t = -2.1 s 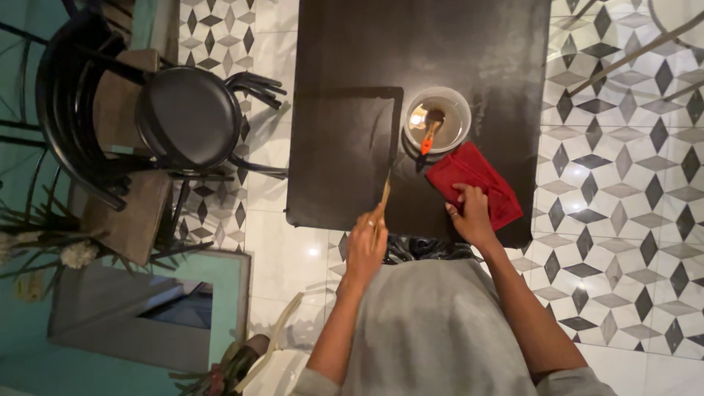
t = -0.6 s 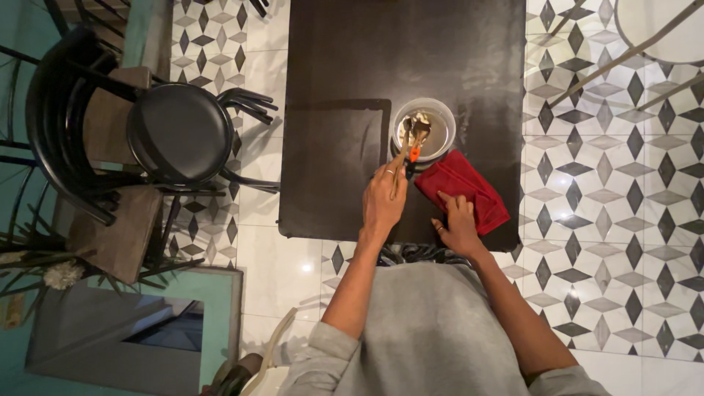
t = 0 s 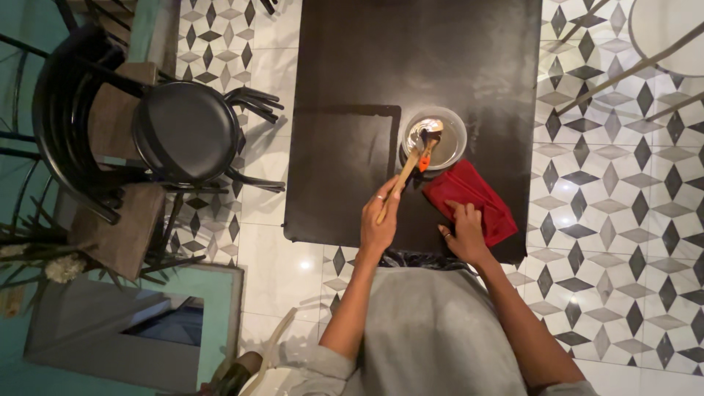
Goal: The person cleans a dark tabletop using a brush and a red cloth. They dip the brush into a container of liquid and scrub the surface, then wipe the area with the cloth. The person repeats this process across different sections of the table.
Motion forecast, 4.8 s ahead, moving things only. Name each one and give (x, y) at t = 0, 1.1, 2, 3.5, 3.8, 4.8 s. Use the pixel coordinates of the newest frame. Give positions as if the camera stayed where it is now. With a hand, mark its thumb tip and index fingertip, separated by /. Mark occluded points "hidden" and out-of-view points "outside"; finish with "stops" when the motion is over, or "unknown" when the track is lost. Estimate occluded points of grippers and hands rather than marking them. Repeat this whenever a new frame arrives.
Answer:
wooden-handled paintbrush: (406, 174) (362, 145) (354, 144) (338, 154) (339, 146) (283, 139)
left hand: (396, 191)/(396, 178) (352, 162)/(356, 152) (347, 163)/(351, 150) (337, 166)/(337, 154) (334, 163)/(334, 151) (278, 156)/(283, 146)
right hand: (441, 228)/(448, 201) (412, 211)/(437, 192) (414, 212)/(440, 194) (382, 274)/(374, 278) (383, 288)/(379, 290) (333, 208)/(331, 200)

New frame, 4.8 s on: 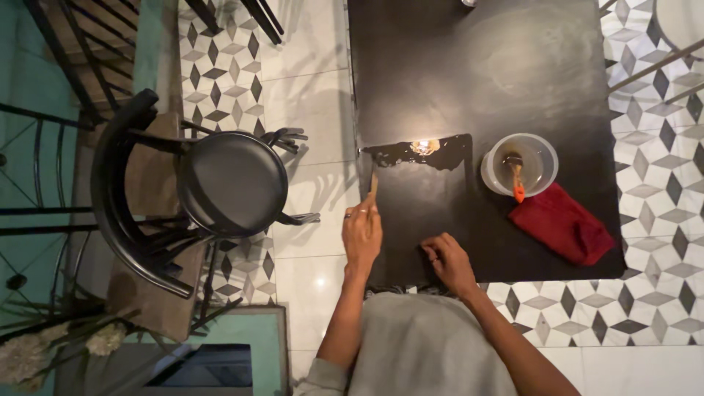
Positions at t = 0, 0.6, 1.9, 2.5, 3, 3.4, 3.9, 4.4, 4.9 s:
wooden-handled paintbrush: (373, 189) (357, 192) (357, 204) (357, 200) (359, 214) (356, 228) (361, 223) (365, 222) (369, 210)
left hand: (373, 208)/(373, 196) (358, 207)/(359, 196) (357, 219)/(357, 208) (360, 221)/(359, 211) (355, 228)/(355, 219) (357, 239)/(356, 232) (364, 235)/(361, 230) (368, 228)/(366, 222) (372, 221)/(370, 215)
right hand: (429, 251)/(427, 243) (416, 245)/(427, 265) (414, 242)/(417, 260) stops

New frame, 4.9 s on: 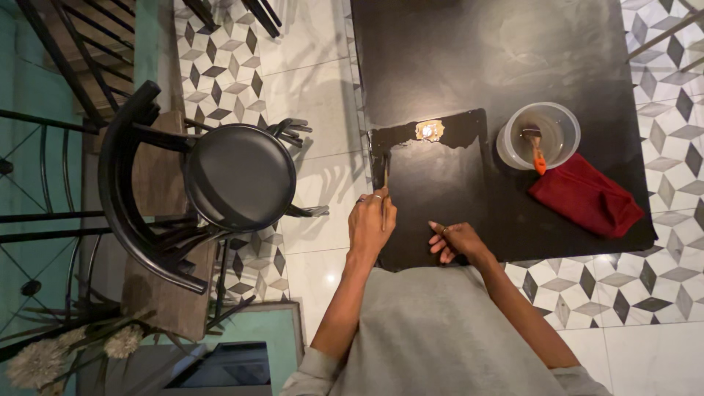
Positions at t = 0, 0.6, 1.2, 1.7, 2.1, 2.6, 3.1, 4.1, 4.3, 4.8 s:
wooden-handled paintbrush: (385, 191) (394, 186) (402, 184) (413, 175) (417, 176) (423, 176) (425, 174) (447, 174) (451, 176) (467, 179)
left hand: (389, 202)/(385, 196) (396, 194)/(393, 190) (406, 187)/(402, 185) (417, 182)/(413, 178) (422, 182)/(415, 181) (431, 180)/(424, 180) (433, 179)/(425, 179) (455, 182)/(445, 182) (459, 183)/(449, 182) (477, 184)/(467, 184)
right hand: (432, 224)/(435, 243) (431, 225)/(433, 245) (441, 223)/(433, 235) (450, 205)/(447, 218) (447, 202)/(445, 216) (449, 204)/(445, 217) (450, 205)/(445, 216) (454, 209)/(445, 217) (481, 204)/(470, 207) (512, 198)/(508, 209)

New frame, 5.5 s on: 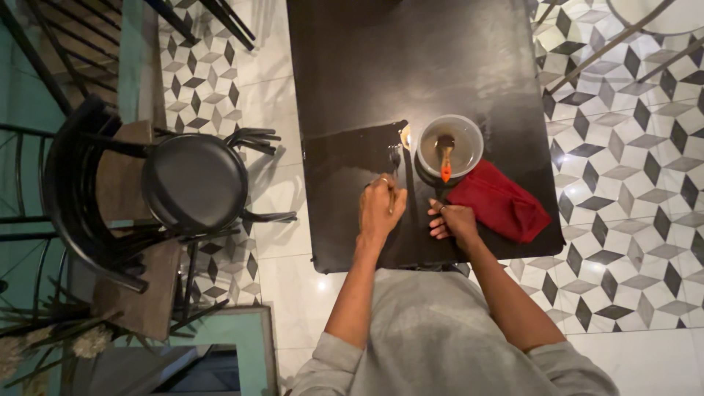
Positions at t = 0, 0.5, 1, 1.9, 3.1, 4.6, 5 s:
wooden-handled paintbrush: (394, 180) (399, 177) (398, 206) (385, 207) (361, 206) (333, 203) (325, 213)
left hand: (402, 187)/(394, 186) (405, 181)/(400, 180) (406, 208)/(397, 209) (392, 214)/(384, 212) (366, 212)/(361, 211) (339, 207)/(335, 206) (332, 216)/(325, 216)

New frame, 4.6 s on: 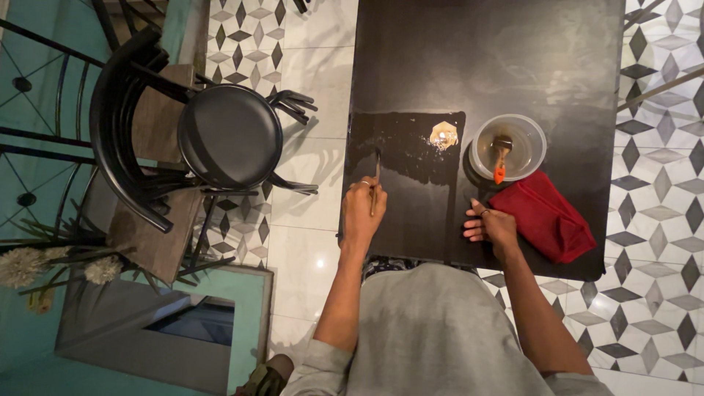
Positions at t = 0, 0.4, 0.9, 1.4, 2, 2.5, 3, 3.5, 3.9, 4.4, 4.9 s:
wooden-handled paintbrush: (375, 183) (364, 191) (352, 194) (342, 203) (343, 212) (348, 205) (349, 212) (354, 206) (358, 208) (365, 206) (369, 200)
left hand: (381, 188)/(376, 186) (372, 195)/(364, 194) (357, 197)/(351, 196) (348, 210)/(341, 208) (347, 218)/(341, 216) (351, 212)/(346, 209) (352, 215)/(347, 212) (355, 211)/(352, 207) (360, 211)/(356, 209) (367, 212)/(361, 210) (372, 205)/(368, 202)

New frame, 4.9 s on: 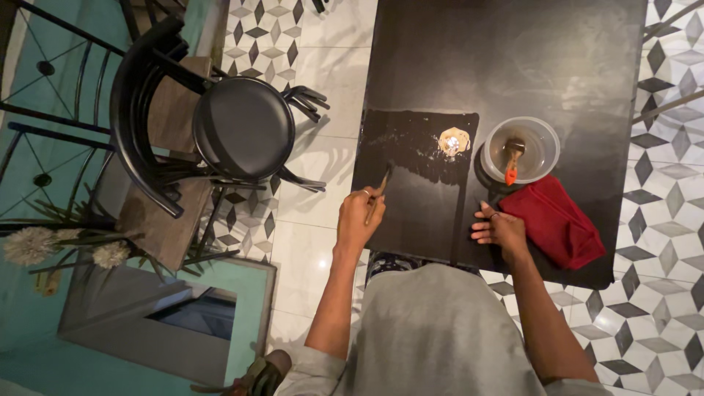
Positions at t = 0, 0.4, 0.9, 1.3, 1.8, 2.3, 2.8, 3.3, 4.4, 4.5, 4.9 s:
wooden-handled paintbrush: (378, 194) (384, 198) (391, 199) (398, 198) (407, 202) (417, 206) (430, 208) (440, 209) (361, 208) (373, 208) (436, 219)
left hand: (381, 199)/(377, 196) (389, 204)/(381, 202) (396, 205)/(388, 201) (402, 204)/(396, 201) (412, 207)/(404, 205) (420, 209)/(414, 208) (435, 214)/(426, 209) (443, 215)/(436, 213) (364, 221)/(360, 220) (384, 225)/(379, 225) (431, 229)/(428, 228)

